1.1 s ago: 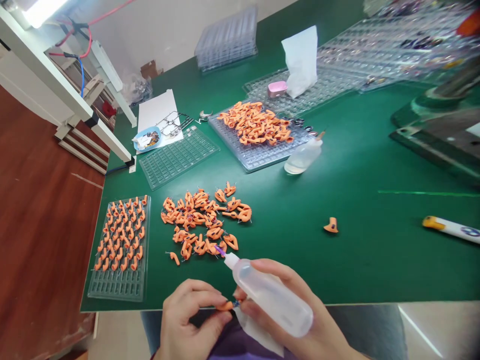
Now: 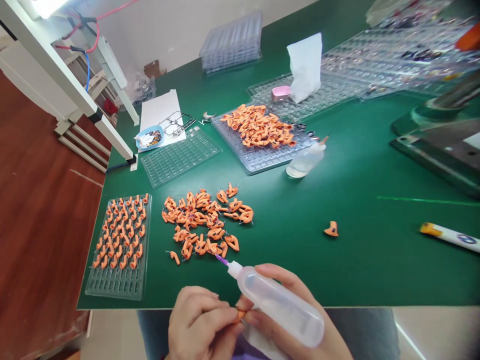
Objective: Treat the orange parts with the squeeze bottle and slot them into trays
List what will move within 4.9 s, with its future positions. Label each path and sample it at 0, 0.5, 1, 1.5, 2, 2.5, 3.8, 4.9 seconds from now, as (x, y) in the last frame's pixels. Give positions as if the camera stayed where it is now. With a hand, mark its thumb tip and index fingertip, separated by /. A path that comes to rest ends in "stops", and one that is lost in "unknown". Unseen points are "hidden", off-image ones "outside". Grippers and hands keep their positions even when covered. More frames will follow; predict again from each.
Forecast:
squeeze bottle with purple nozzle: (278, 304) (280, 303) (296, 312) (276, 313) (275, 313) (277, 314) (278, 301) (291, 331)
white cloth: (263, 342) (267, 343) (276, 327) hidden hidden hidden (273, 340) hidden
small orange part: (241, 315) (243, 316) (214, 280) (215, 278) (215, 278) (215, 278) (246, 311) (252, 320)
left hand: (235, 321)/(238, 314) (238, 322)/(243, 316) (205, 288)/(214, 282) (207, 287)/(216, 282) (210, 287)/(216, 282) (209, 287)/(217, 282) (236, 314)/(241, 313) (241, 319)/(250, 322)
right hand: (254, 306)/(256, 275) (255, 308)/(255, 274) (279, 320)/(270, 278) (261, 317)/(254, 284) (262, 315)/(253, 283) (262, 313)/(253, 283) (260, 305)/(258, 274) (266, 326)/(265, 299)

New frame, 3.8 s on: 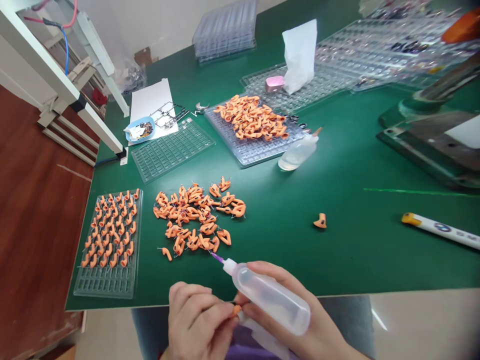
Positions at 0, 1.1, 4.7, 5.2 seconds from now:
squeeze bottle with purple nozzle: (269, 297) (281, 326) hidden (280, 305)
white cloth: (264, 337) hidden hidden (289, 255)
small orange part: (237, 310) (243, 319) (84, 273) (84, 273)
small orange part: (167, 253) (167, 253) (167, 263) (215, 296)
left hand: (227, 311)/(232, 310) (233, 317)/(241, 319) (163, 262)/(175, 255) (212, 290)/(217, 290)
right hand: (252, 302)/(249, 270) (256, 321)/(256, 296) unknown

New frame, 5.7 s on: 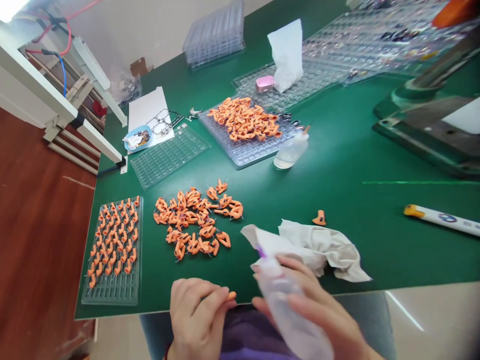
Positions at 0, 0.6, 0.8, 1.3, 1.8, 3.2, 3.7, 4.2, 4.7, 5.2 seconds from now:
squeeze bottle with purple nozzle: (291, 314) (269, 308) (268, 304) (270, 302) (301, 299) hidden hidden (306, 285) (292, 307) (285, 308)
white cloth: (311, 248) (311, 248) (311, 248) (311, 248) (311, 248) hidden (285, 245) (307, 244) stops
small orange part: (231, 296) (236, 304) (236, 305) (233, 303) (223, 300) (246, 292) (230, 286) (217, 281) (218, 277) (220, 278)
left hand: (222, 297)/(233, 287) (226, 304)/(235, 303) (228, 304)/(234, 304) (238, 310)/(233, 303) (231, 309)/(223, 301) (236, 292)/(244, 289) (288, 290)/(296, 294) (208, 284)/(215, 282) stops
right hand: (270, 285)/(274, 289) (253, 303)/(250, 281) (248, 302)/(249, 276) (249, 301)/(252, 274) (272, 297)/(274, 261) unknown

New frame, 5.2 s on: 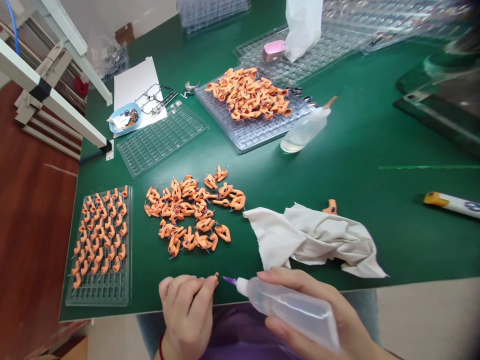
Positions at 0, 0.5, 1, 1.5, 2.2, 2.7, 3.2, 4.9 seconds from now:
squeeze bottle with purple nozzle: (291, 311) (290, 310) (292, 312) (282, 306) (291, 311) (294, 313) (295, 319) (333, 283)
white cloth: (315, 239) (315, 239) (315, 239) (315, 239) (315, 239) (315, 239) (315, 239) (294, 257)
small orange part: (216, 276) (217, 277) (216, 277) (237, 302) (253, 326) (255, 330) (255, 334) (260, 299)
left hand: (206, 282)/(214, 280) (206, 283)/(216, 281) (206, 282)/(216, 281) (222, 301)/(229, 304) (245, 322)/(249, 327) (248, 329)/(251, 329) (249, 335)/(250, 334) (248, 300)/(260, 305)
right hand: (265, 311)/(260, 280) (265, 304)/(259, 278) (264, 306)/(260, 280) (255, 312)/(258, 279) (267, 322)/(260, 277) (268, 325)/(260, 278) (268, 334)/(258, 288) (286, 282)/(351, 267)

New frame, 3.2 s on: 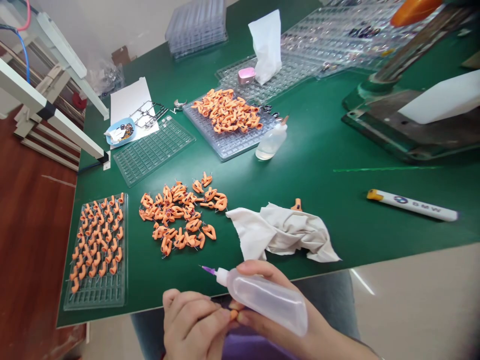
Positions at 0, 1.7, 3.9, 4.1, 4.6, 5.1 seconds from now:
squeeze bottle with purple nozzle: (266, 300) (293, 266) (279, 302) (278, 305) (271, 311) (269, 311)
white cloth: (282, 233) (266, 248) (288, 240) stops
small orange part: (233, 314) (239, 286) (85, 287) stops
small orange part: hidden hidden (166, 259) (190, 273) (203, 276) (204, 276)
left hand: (228, 313)/(230, 315) (229, 287)/(240, 292) (164, 265)/(167, 264) (182, 278)/(186, 272) (196, 282)/(202, 276) (197, 282)/(202, 276)
right hand: (245, 314)/(239, 278) (261, 271)/(299, 249) (254, 314)/(252, 269) (256, 312)/(248, 273) (254, 316)/(243, 283) (254, 310)/(241, 282)

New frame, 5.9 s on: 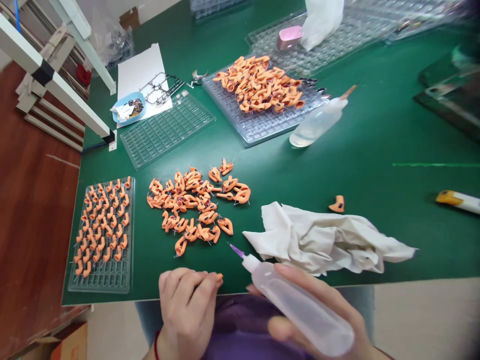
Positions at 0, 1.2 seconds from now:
squeeze bottle with purple nozzle: (300, 306) (311, 320)
small orange part: (220, 277) (255, 309)
left hand: (212, 279)/(219, 277) (243, 304)/(252, 306)
right hand: (270, 314)/(268, 273) (283, 311)/(295, 276)

